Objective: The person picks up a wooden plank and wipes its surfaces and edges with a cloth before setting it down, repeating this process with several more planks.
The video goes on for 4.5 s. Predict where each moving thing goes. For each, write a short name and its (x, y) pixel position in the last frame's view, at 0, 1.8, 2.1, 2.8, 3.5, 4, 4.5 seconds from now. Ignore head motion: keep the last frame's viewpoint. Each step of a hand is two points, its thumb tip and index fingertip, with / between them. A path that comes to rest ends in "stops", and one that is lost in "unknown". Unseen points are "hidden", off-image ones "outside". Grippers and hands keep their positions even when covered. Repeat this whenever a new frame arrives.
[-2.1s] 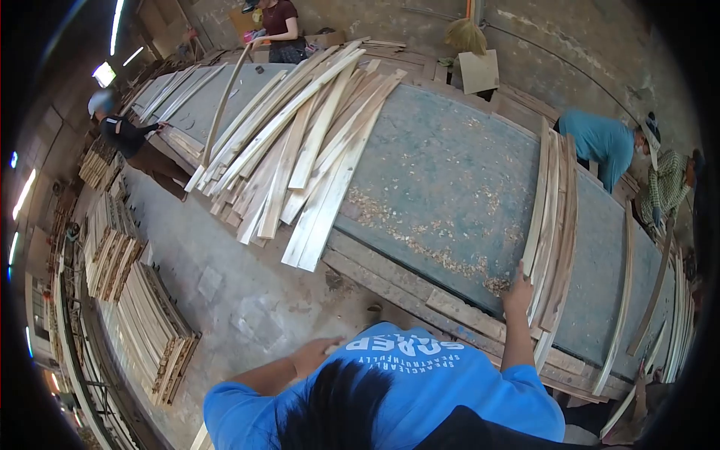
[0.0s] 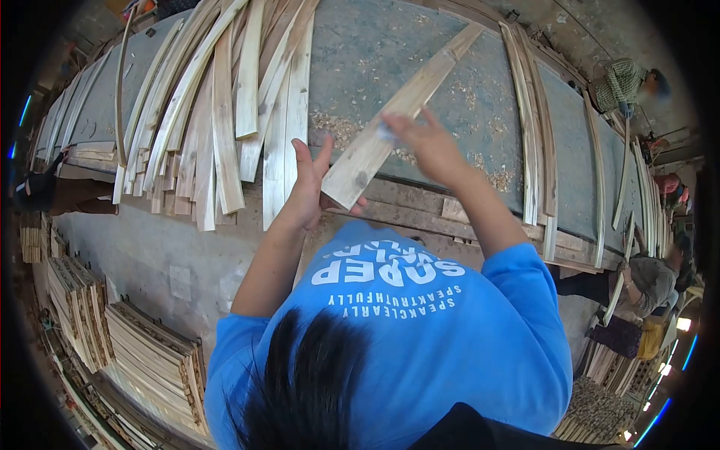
small pale blue sanding cloth: (387, 130) (360, 205) (373, 186) (452, 142) (395, 130) (385, 167) (419, 143)
pale wooden plank: (403, 110) (412, 106) (415, 104) (412, 117) (363, 173) (375, 181) (401, 181)
left hand: (290, 140)/(332, 141) (330, 155)/(340, 139) (343, 160)/(352, 145) (336, 243)/(327, 209) (281, 322)/(259, 302) (298, 339)/(273, 315) (330, 354)/(310, 341)
right hand: (404, 140)/(386, 117) (383, 202)/(357, 187) (384, 189)/(370, 169) (459, 161)/(469, 123) (398, 137)/(389, 130) (405, 162)/(386, 145) (428, 149)/(411, 137)

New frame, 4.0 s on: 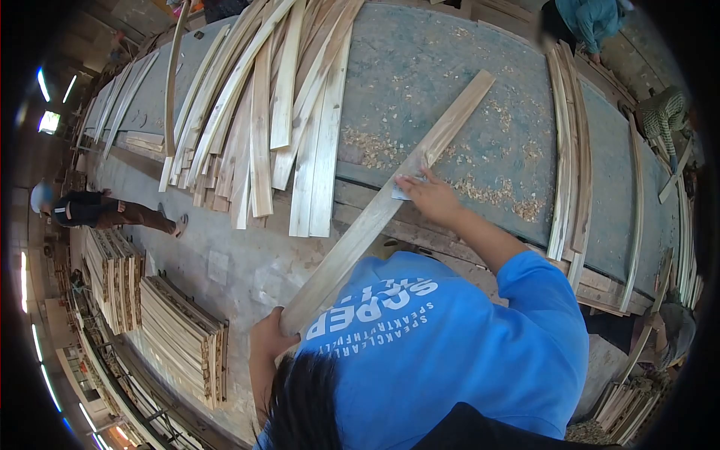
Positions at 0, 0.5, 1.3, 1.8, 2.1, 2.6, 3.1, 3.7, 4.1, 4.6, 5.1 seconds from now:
small pale blue sanding cloth: (402, 190) (438, 167) (447, 167) (421, 195) (430, 176) (416, 206) (411, 243) (443, 160) (448, 145) (446, 151) (431, 152)
pale wooden plank: (386, 205) (410, 206) (429, 197) (420, 205) (424, 201) (419, 206) (418, 202) (410, 209) (418, 199) (414, 214) (417, 207)
left hand: (299, 336)/(282, 311) (326, 355)/(312, 340) (359, 373)/(355, 354) (345, 397)/(345, 374) (351, 370)/(350, 343) (339, 365)/(344, 344) (342, 366)/(327, 341) (334, 366)/(337, 344) (333, 365)/(340, 351) (339, 369)/(345, 356) (336, 369)/(346, 355)
right hand: (423, 186)/(403, 169) (447, 174)/(430, 162) (455, 184)/(440, 167) (445, 196)/(423, 182) (439, 190)/(425, 175) (430, 211)/(411, 199) (430, 239)/(409, 233) (449, 175)/(432, 162) (457, 160)/(437, 141) stops

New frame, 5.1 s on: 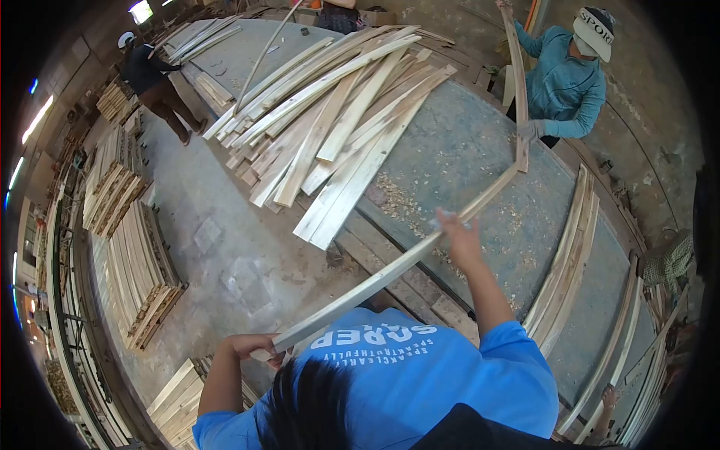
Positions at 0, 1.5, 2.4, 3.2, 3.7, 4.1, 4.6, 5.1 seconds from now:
small pale blue sanding cloth: (441, 218) (450, 226) (444, 232) (490, 341) (529, 366) (535, 400) (530, 362) (477, 321)
pale wooden plank: (409, 259) (407, 253) (363, 181) (370, 140) stops
wooden plank with dark brown grain: (568, 253) (568, 253) (568, 253) (568, 253) (568, 253) (559, 281) (546, 269) (532, 265)
left hand: (276, 352)/(289, 348) (300, 342)/(290, 317) (303, 296)/(297, 267) (356, 208)/(355, 181) (495, 341)/(500, 331) (519, 345)/(509, 335) (500, 325)/(492, 318) (464, 346)/(464, 319)
right hand: (459, 233)/(447, 210) (457, 247)/(451, 221) (447, 257)/(465, 219) (481, 350)/(507, 335) (522, 377)/(540, 357) (524, 414)/(548, 394) (527, 377)/(544, 349) (483, 333)/(482, 310)

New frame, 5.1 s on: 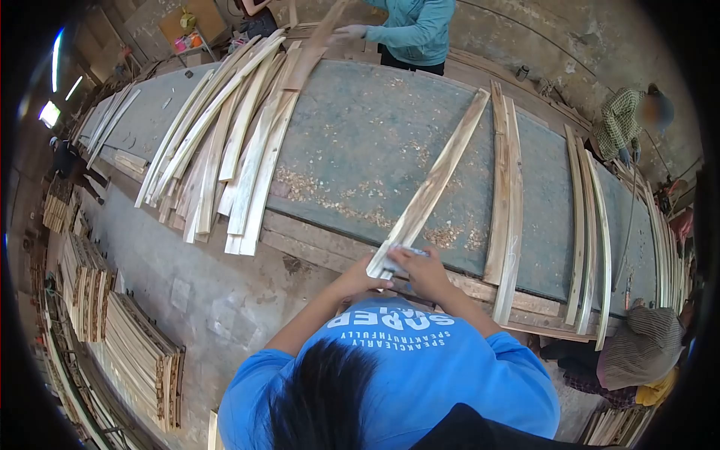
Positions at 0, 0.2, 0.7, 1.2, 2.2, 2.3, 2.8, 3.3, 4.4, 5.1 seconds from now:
small pale blue sanding cloth: (399, 258) (405, 234) (340, 234) (322, 236) (339, 215) (310, 235) (327, 224) (359, 202) (350, 192) (322, 209)
wooden plank with dark brown grain: (435, 182) (424, 181) (385, 176) (368, 181) (363, 184) (362, 183) (371, 182) (377, 184) (364, 189) (331, 196)
left hand: (393, 286)/(387, 261) (372, 283)/(373, 258) (318, 268)/(326, 239) (289, 209)/(314, 230) (282, 206)/(310, 226) (283, 207)/(310, 227) (284, 210)/(315, 235) (310, 244)/(326, 254) (287, 259)/(280, 220) (254, 272)/(251, 238)
right hand: (413, 268)/(397, 245) (410, 247)/(395, 229) (348, 240)/(339, 224) (339, 238)/(324, 222) (339, 231)/(327, 214) (325, 239)/(309, 222) (331, 239)/(320, 220) (375, 224)/(359, 193) (350, 210)/(335, 191) (338, 221)/(322, 198)

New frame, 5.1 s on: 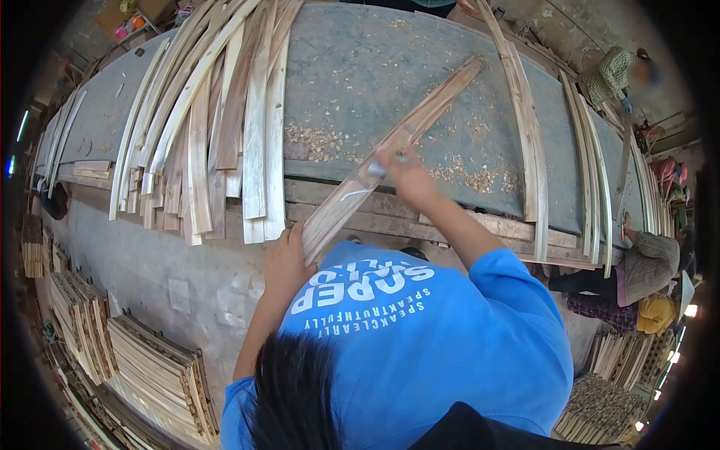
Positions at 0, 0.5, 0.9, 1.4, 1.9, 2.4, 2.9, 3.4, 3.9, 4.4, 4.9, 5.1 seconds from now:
small pale blue sanding cloth: (377, 168) (388, 163) (350, 197) (377, 158) (345, 205) (341, 205) (388, 171) (402, 156) (422, 143) (429, 173) (446, 151) (442, 162)
wooden plank with dark brown grain: (388, 152) (382, 158) (382, 158) (382, 162) (383, 161) (387, 163) (393, 157) (408, 151) (417, 153) (427, 161) (428, 169) (421, 176)
left hand: (312, 264)/(299, 222) (314, 268)/(302, 225) (317, 267)/(303, 224) (314, 265)/(309, 230) (317, 267)/(300, 226) (322, 269)/(303, 223) (317, 270)/(309, 228) (327, 270)/(318, 235) (346, 276)/(331, 241) (364, 288)/(347, 253) (371, 307)/(360, 282) (365, 318)/(360, 297)
right hand: (397, 180)/(376, 156) (406, 181)/(390, 151) (373, 198)/(351, 175) (372, 177)/(349, 158) (361, 214)/(337, 194) (361, 203)/(342, 181) (401, 179)/(388, 159) (424, 154)/(405, 136) (442, 154)/(422, 132) (448, 172)/(426, 154) (453, 166)/(440, 147) (454, 173)/(436, 153)

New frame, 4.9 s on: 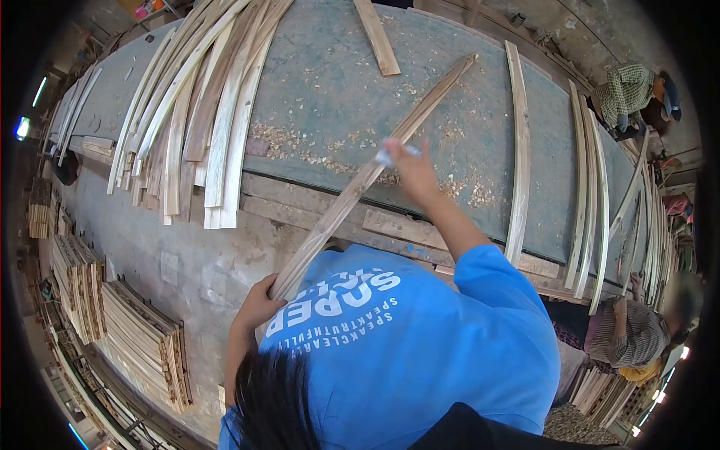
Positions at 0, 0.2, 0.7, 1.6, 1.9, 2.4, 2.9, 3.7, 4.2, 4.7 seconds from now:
small pale blue sanding cloth: (388, 156) (379, 169) (409, 139) (370, 148) (341, 181) (379, 129) (386, 129) (378, 125) (356, 147) (355, 141)
wooden plank with dark brown grain: (368, 174) (362, 181) (363, 180) (351, 165) (352, 167) (305, 226) (295, 228) (299, 236) (301, 234) (314, 247)
left hand: (287, 304)/(284, 279) (281, 313)/(285, 293) (263, 328)/(272, 320) (264, 302)/(251, 264) (266, 303)/(253, 265) (184, 369)/(173, 363) (185, 382)/(174, 363) (190, 382)/(179, 362) (189, 375)/(181, 361) (245, 389)/(243, 381)
right hand: (395, 173)/(382, 152) (395, 181)/(371, 159) (421, 156)/(407, 126) (367, 159)/(366, 142) (353, 179)/(339, 171) (405, 146)/(381, 122) (398, 135)/(392, 117) (381, 131)/(372, 116) (370, 139)/(356, 130) (372, 137)/(359, 126)

